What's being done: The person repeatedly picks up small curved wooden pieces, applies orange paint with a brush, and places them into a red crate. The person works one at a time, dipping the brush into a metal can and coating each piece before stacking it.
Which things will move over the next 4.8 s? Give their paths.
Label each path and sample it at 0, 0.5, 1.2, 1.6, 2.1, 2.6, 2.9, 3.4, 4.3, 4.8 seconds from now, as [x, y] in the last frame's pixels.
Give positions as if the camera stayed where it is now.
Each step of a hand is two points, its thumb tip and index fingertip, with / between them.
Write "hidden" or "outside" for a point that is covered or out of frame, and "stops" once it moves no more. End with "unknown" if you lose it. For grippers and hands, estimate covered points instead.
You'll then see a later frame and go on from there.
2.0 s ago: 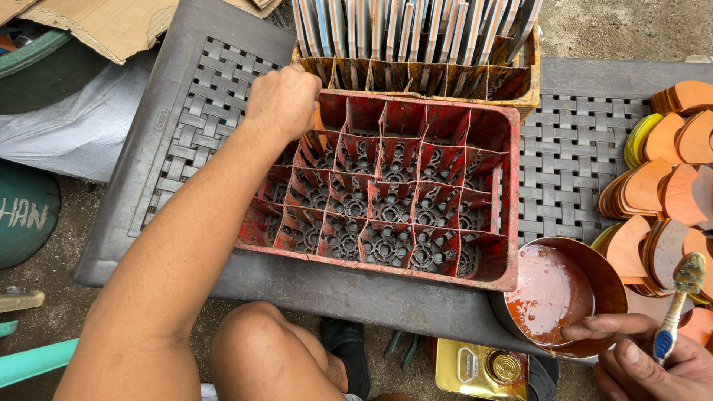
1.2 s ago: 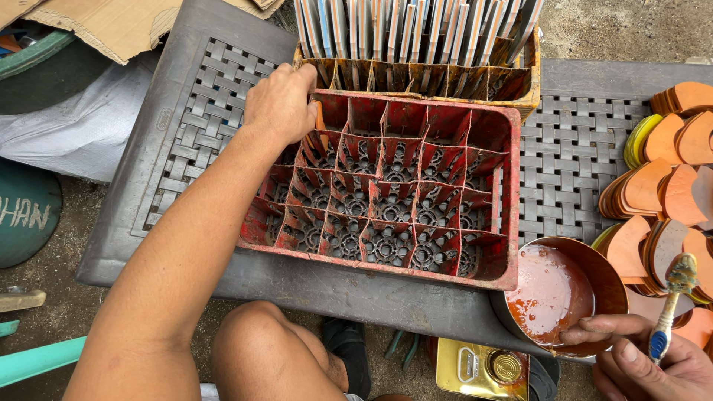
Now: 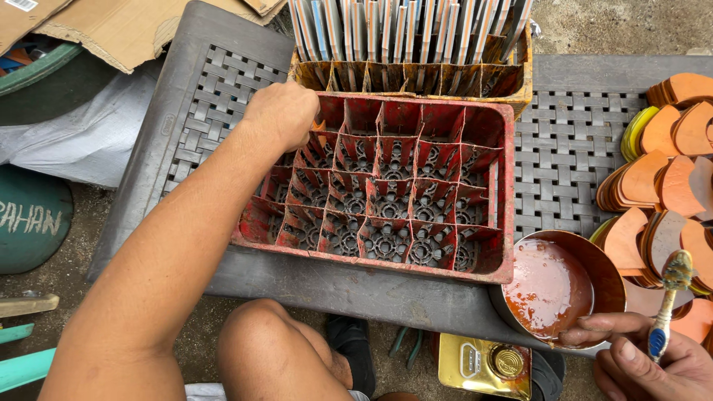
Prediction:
blue and white toothbrush: [666, 306] [656, 305] [655, 299] [663, 308] [657, 306] [653, 304] [654, 306] [655, 309] [655, 306] [652, 303]
curved orange piece: [316, 126] [312, 121] [321, 121] [326, 121] [331, 127] [337, 125] [323, 138] [318, 134] [318, 140] hidden
left hand: [295, 128]/[295, 120] [297, 118]/[313, 108] [292, 141]/[319, 126] [294, 113]/[320, 103] [305, 116]/[319, 105] [337, 137]/[339, 118] [309, 117]/[314, 116] [312, 120]/[311, 114] [304, 136]/[304, 118] [307, 125]/[309, 113]

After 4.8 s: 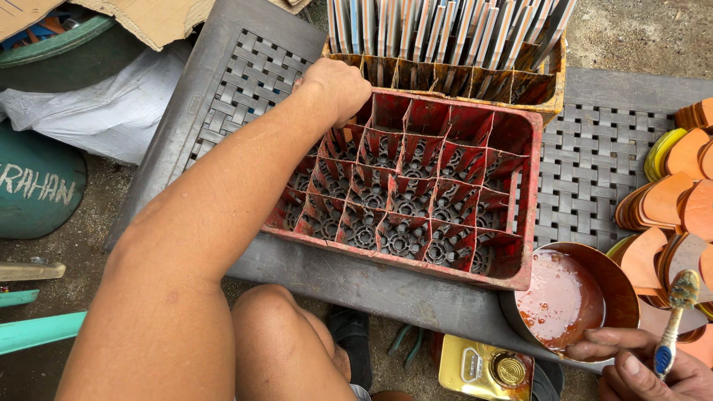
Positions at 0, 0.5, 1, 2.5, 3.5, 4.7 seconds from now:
blue and white toothbrush: [673, 323] [676, 325] [674, 326] [682, 322] [645, 303] [255, 197]
curved orange piece: hidden hidden hidden [341, 142] [326, 132] [349, 116]
left hand: [334, 117]/[336, 105] [327, 122]/[329, 109] [335, 123]/[334, 110] [331, 119]/[333, 111] [316, 125]/[306, 141] [227, 172]/[291, 167]
right hand: [624, 356]/[600, 335] [628, 356]/[606, 337] [626, 357]/[600, 335] [645, 331]/[598, 328] [644, 320]/[659, 294] [344, 107]/[347, 104]

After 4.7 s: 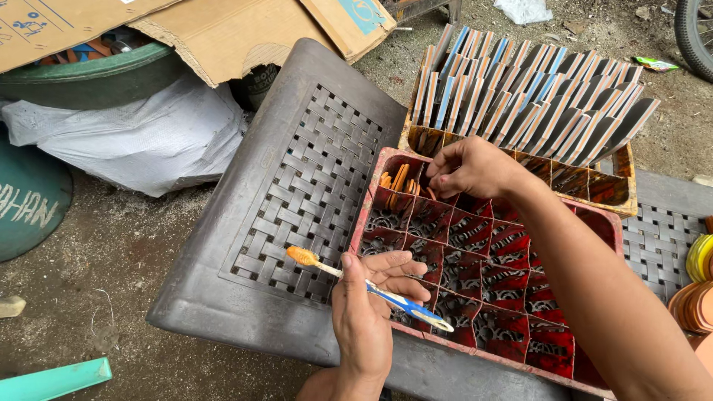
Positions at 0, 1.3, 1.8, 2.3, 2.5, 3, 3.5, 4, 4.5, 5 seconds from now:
blue and white toothbrush: [368, 287] [379, 296] [377, 298] [520, 366] outside outside outside outside outside outside
curved orange piece: [430, 193] [414, 185] [411, 186] [404, 186] stops
small stack of curved orange pieces: outside outside outside outside outside outside outside outside outside [603, 371]
left hand: [343, 256]/[405, 256] [357, 265]/[419, 265] [355, 264]/[415, 267] [565, 379]/[554, 303] outside/[711, 366] outside outside outside outside [606, 392]/[591, 374]
right hand: [432, 186]/[431, 182] [427, 191]/[432, 188] [434, 183]/[421, 180] [539, 390]/[532, 341] outside outside outside outside outside [684, 377]/[630, 370]

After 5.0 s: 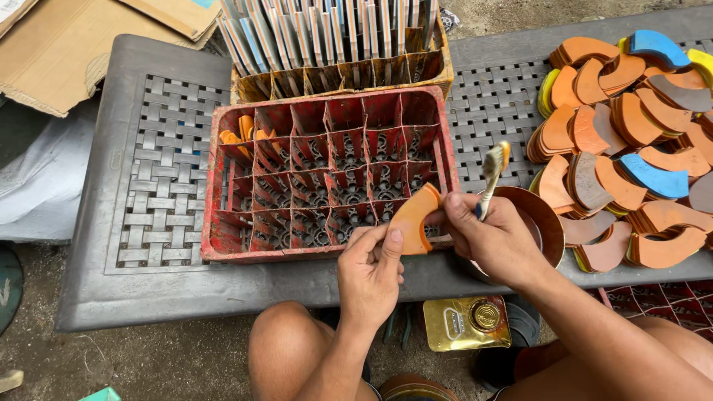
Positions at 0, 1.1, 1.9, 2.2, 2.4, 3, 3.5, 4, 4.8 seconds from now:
blue and white toothbrush: [489, 187] [524, 184] [507, 257] [504, 258] [588, 237] [487, 295] outside [529, 231] [551, 242]
small stack of curved orange pieces: [413, 221] [454, 230] [392, 204] [389, 207] [394, 203] [383, 210] [407, 218] [427, 229] [432, 231]
left hand: [398, 233]/[401, 226] [454, 272]/[444, 250] [396, 237]/[387, 225] [397, 239]/[388, 226] [399, 240]/[390, 227] [394, 240]/[379, 214] [402, 244]/[402, 211] [412, 253]/[421, 225] [425, 257]/[429, 222]
right hand: [450, 196]/[431, 210] [464, 213]/[454, 187] [542, 258]/[519, 246] [543, 261]/[512, 247] [627, 268]/[611, 244] [509, 318]/[498, 305] outside/[685, 207] [543, 252]/[537, 233] [555, 268]/[547, 247]

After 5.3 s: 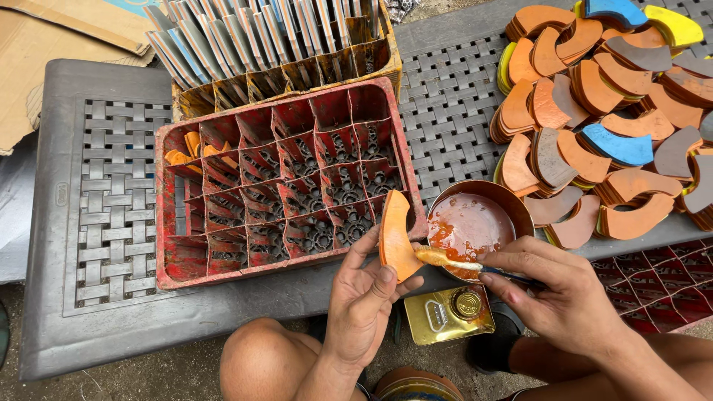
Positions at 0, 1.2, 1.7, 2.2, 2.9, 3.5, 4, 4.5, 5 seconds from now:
blue and white toothbrush: [477, 267] [453, 269] [478, 204] [481, 217] [509, 196] [460, 236] [453, 221] [464, 204] [475, 233]
small stack of curved orange pieces: [396, 236] [412, 253] [402, 254] [395, 254] [438, 266] [404, 228] [395, 236] [403, 240] [407, 244]
left hand: [389, 268]/[386, 227] [393, 294]/[400, 243] [387, 299]/[393, 245] [384, 303]/[386, 246] [442, 312]/[432, 267] [404, 268]/[380, 202] [401, 272]/[373, 224] [406, 278]/[384, 237] [407, 282]/[389, 246]
right hand: [491, 281]/[486, 260] [475, 274]/[468, 256] [493, 230]/[491, 208] [488, 228]/[490, 211] [447, 249]/[443, 223] [476, 252]/[462, 219] [475, 241]/[463, 217] [482, 223]/[473, 197] [493, 243]/[480, 216]

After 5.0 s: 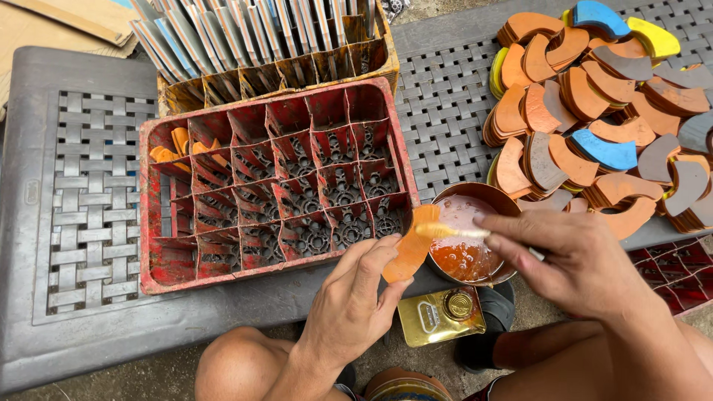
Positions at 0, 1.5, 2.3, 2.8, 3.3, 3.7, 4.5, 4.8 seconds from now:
blue and white toothbrush: [479, 234] [502, 242] [468, 230] [475, 251] [467, 266] [520, 244] [451, 272] [460, 248]
small stack of curved orange pieces: [411, 244] [409, 250] [465, 329] [438, 280] [436, 288] [423, 301] [405, 276] [409, 278]
left hand: [409, 283]/[394, 246] [418, 281]/[424, 242] [461, 340]/[469, 328] [444, 296]/[454, 280] [438, 302]/[444, 274] [424, 317]/[432, 286] [394, 299]/[427, 282] [396, 302]/[430, 286]
right hand: [497, 244]/[484, 217] [436, 290]/[478, 284] [490, 253]/[481, 231] [510, 255]/[487, 242] [486, 296]/[482, 272] [569, 265]/[551, 266] [478, 267]/[462, 245] [475, 261]/[462, 237]

